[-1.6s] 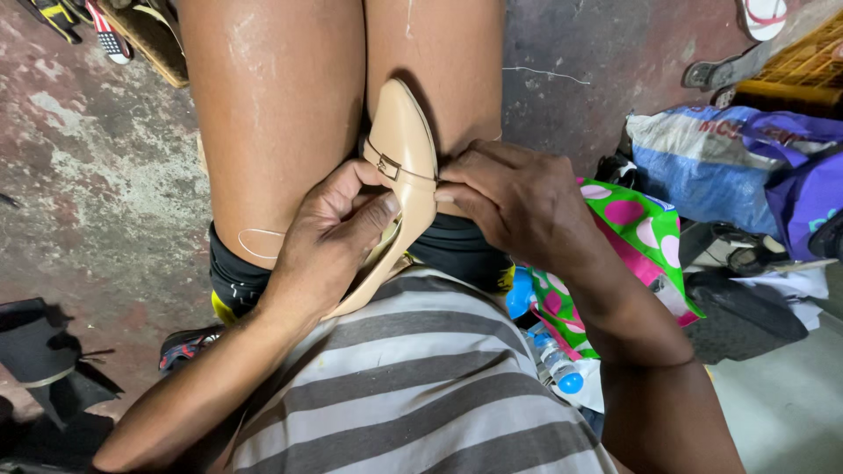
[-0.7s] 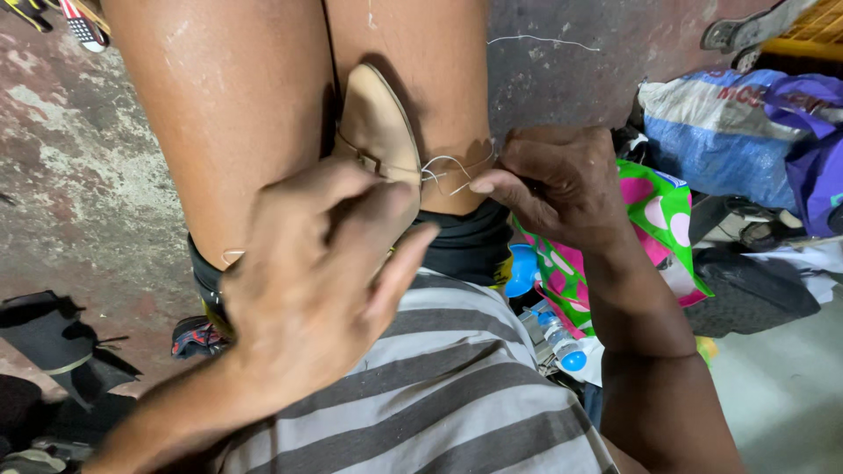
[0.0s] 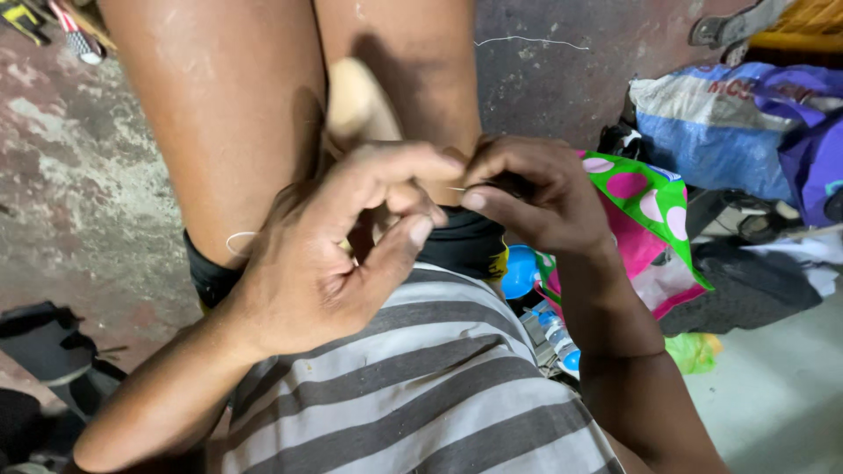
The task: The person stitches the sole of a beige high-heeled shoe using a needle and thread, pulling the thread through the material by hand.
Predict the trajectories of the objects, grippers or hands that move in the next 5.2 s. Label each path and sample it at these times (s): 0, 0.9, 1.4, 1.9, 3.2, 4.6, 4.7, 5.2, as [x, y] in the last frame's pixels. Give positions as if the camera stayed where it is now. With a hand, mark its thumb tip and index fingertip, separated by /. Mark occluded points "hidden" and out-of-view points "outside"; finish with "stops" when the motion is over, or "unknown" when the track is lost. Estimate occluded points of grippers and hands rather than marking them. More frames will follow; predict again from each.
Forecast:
beige high-heeled shoe: [358, 112] [358, 128] [361, 117] [389, 181] [370, 170] [381, 171] [379, 161] [341, 235]
wooden-handled stitching awl: [498, 186] [769, 54] [651, 105] [461, 186] [476, 165] [456, 145] [474, 140] [385, 221]
white stitching thread: [450, 188] [505, 160] [432, 204] [462, 162] [419, 149] [281, 194] [275, 179] [463, 160]
left hand: [412, 227]/[431, 161] [433, 234]/[449, 118] [443, 217]/[451, 105] [358, 206]/[350, 172] [353, 184]/[324, 216] [391, 254]/[370, 171] [375, 248]/[361, 166] [289, 319]/[350, 223]
right hand: [471, 199]/[477, 196] [761, 78]/[778, 80] [456, 181]/[448, 160] [429, 206]/[446, 131] [422, 213]/[437, 100] [465, 88]/[449, 115] [498, 91]/[465, 114] [435, 234]/[408, 217]

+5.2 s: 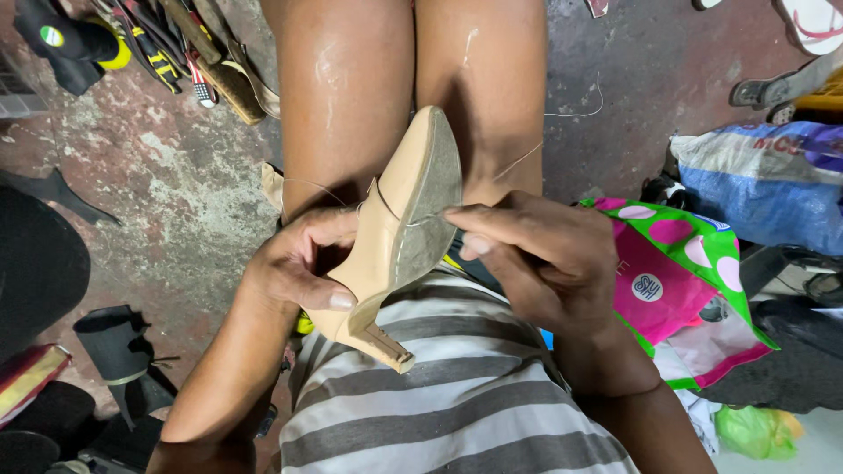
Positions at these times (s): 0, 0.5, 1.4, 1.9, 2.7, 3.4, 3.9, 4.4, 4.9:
beige high-heeled shoe: [393, 234] [402, 222] [431, 206] [431, 196] [435, 216] [436, 220] [437, 217] [438, 211] [439, 208]
wooden-handled stitching awl: [441, 215] [441, 207] [456, 186] [469, 187] [489, 189] [473, 202] [469, 198] [469, 197] [534, 162]
white stitching thread: [514, 165] [526, 171] [317, 207] [311, 191] [411, 216] [418, 228] [444, 216] [469, 204] [493, 192]
left hand: [341, 305]/[400, 226] [359, 300]/[399, 229] [410, 278]/[425, 219] [410, 261]/[413, 217] [405, 223]/[391, 212] [418, 201]/[430, 206] [430, 207]/[439, 202] [429, 207]/[433, 206] [403, 227]/[424, 210]
right hand: [483, 230]/[463, 210] [480, 227]/[453, 199] [498, 188]/[461, 170] [474, 179]/[466, 169] [508, 194]/[496, 185] [504, 207]/[476, 189] [499, 202]/[474, 190] [468, 201]/[492, 194] [526, 166]/[575, 176]

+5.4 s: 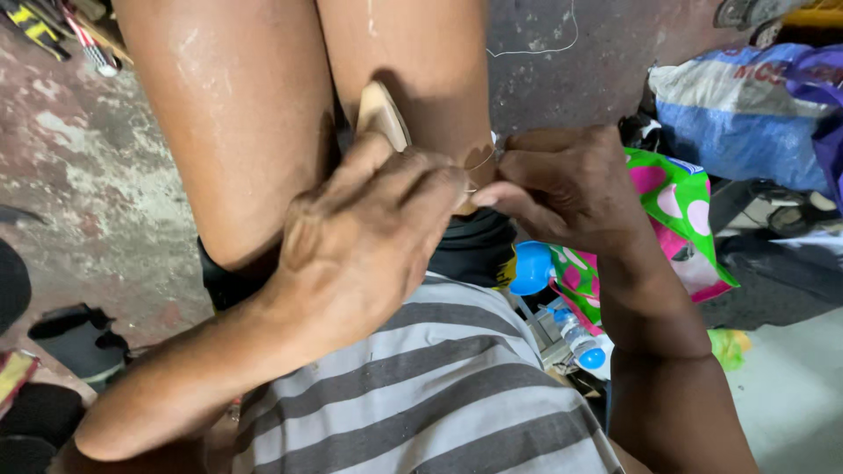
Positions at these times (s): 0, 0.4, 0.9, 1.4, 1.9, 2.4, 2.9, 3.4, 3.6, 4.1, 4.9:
beige high-heeled shoe: [381, 121] [369, 106] [386, 107] [364, 114] [369, 213] [387, 196] [377, 186] [351, 193] [363, 190] [363, 186] [368, 197]
wooden-handled stitching awl: [472, 192] [501, 199] [515, 167] [518, 180] [522, 194] [462, 181] [456, 166] [440, 157] [440, 175] [447, 175] hidden
white stitching thread: [479, 161] [438, 202] [449, 208] [453, 172] [468, 176] [454, 181] [446, 174] [288, 212] [334, 200] [334, 193] [212, 240]
left hand: [422, 206]/[443, 175] [400, 211]/[411, 186] [471, 239]/[482, 99] [460, 250]/[459, 106] [287, 201]/[299, 193] [366, 166]/[347, 142] [348, 215]/[311, 241] [194, 234]/[147, 216] [337, 211]/[313, 172] [314, 204]/[289, 249] [361, 225]/[325, 260]
right hand: [470, 200]/[508, 189] [454, 219]/[461, 209] [472, 153]/[482, 152] [791, 60]/[791, 55] [532, 159]/[505, 124] [405, 207]/[435, 108] [395, 200]/[422, 107] [377, 192]/[390, 99] [383, 212]/[402, 91] [391, 218]/[403, 138] [397, 125]/[425, 161]

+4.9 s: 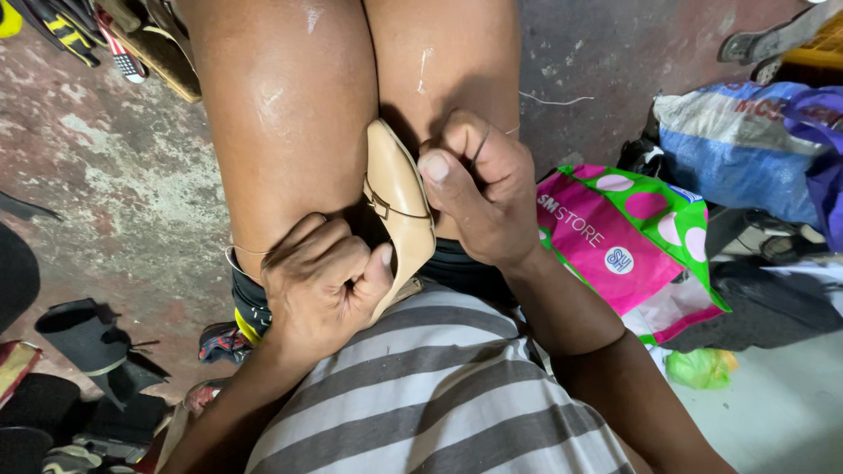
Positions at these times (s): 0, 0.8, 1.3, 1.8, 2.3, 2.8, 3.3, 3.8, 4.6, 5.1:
beige high-heeled shoe: [400, 217] [376, 224] [365, 243] [366, 220] [373, 198] [360, 219] [377, 199] [391, 215] [411, 215] [408, 227]
wooden-handled stitching awl: hidden [524, 171] [392, 220] [394, 205] [401, 172] [422, 169] [440, 167] [457, 165] [455, 188] [446, 193]
white stitching thread: [250, 250] [450, 180] [475, 174] [489, 164] [551, 112] [253, 248] [258, 234] [302, 195] [252, 215] [276, 231]
left hand: [386, 242]/[351, 273] [365, 305]/[371, 216] [338, 328]/[365, 240] [353, 311]/[369, 232] [362, 278]/[364, 210] [362, 272]/[358, 214] [377, 273]/[371, 213] [165, 219]/[159, 214] [362, 213]/[389, 218] [393, 213]/[406, 210]
right hand: [432, 153]/[453, 187] [552, 134]/[516, 123] [433, 242]/[402, 220] [451, 232]/[408, 199] [453, 178]/[407, 161] [430, 208]/[397, 180] [418, 179]/[411, 168] [473, 174]/[463, 166] [487, 202]/[465, 188] [489, 217]/[445, 201]

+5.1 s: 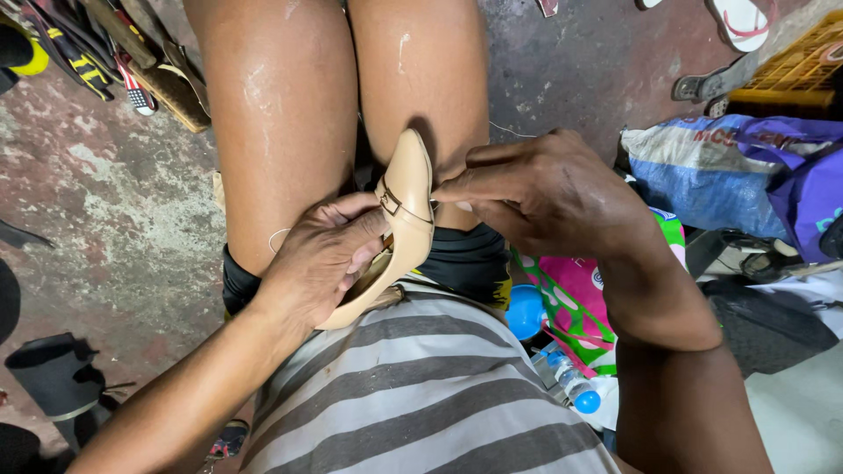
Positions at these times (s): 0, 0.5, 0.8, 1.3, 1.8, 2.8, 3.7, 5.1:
beige high-heeled shoe: [402, 226] [397, 220] [398, 220] [404, 217] [403, 140] [412, 141] [411, 113] [372, 207]
wooden-handled stitching awl: [436, 187] [426, 189] [440, 180] [460, 168] [474, 196] [562, 173] hidden [428, 161]
white stitching thread: [277, 237] [273, 238] [274, 240] [450, 186] [459, 182] [482, 208] [470, 174] [342, 217]
left hand: [388, 210]/[400, 210] [386, 205]/[389, 201] [380, 206]/[389, 205] [368, 222]/[388, 215] [457, 228]/[448, 179] [465, 229]/[517, 139] [469, 212]/[512, 72] [323, 226]/[290, 272]
right hand: [476, 204]/[436, 187] [460, 201]/[440, 190] [433, 195]/[443, 184] [462, 172]/[506, 160] [474, 198]/[512, 192] [521, 191]/[531, 203] [639, 141]/[635, 119] [367, 192]/[384, 117]

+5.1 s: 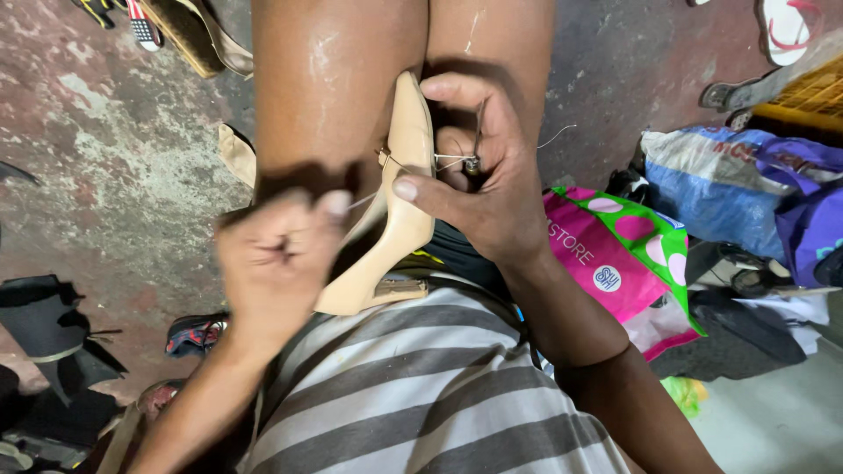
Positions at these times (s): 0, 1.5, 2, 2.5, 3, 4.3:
beige high-heeled shoe: [402, 198] [422, 182] [427, 196] [429, 180] [387, 205] [396, 191]
wooden-handled stitching awl: [473, 158] [537, 160] [527, 111] [501, 169] [547, 208] [444, 149]
white stitching thread: [362, 200] [393, 174] [279, 185] [318, 192] [502, 229] [289, 206]
left hand: [344, 211]/[305, 258] [363, 208]/[362, 203] [404, 211]/[380, 224] [428, 270]/[423, 185] [359, 305]/[382, 207] [383, 286]/[385, 213]
right hand: [400, 183]/[430, 101] [482, 170]/[492, 166] [487, 109]/[490, 143] [518, 84]/[500, 120] [536, 199]/[528, 164] [503, 168]/[457, 142]

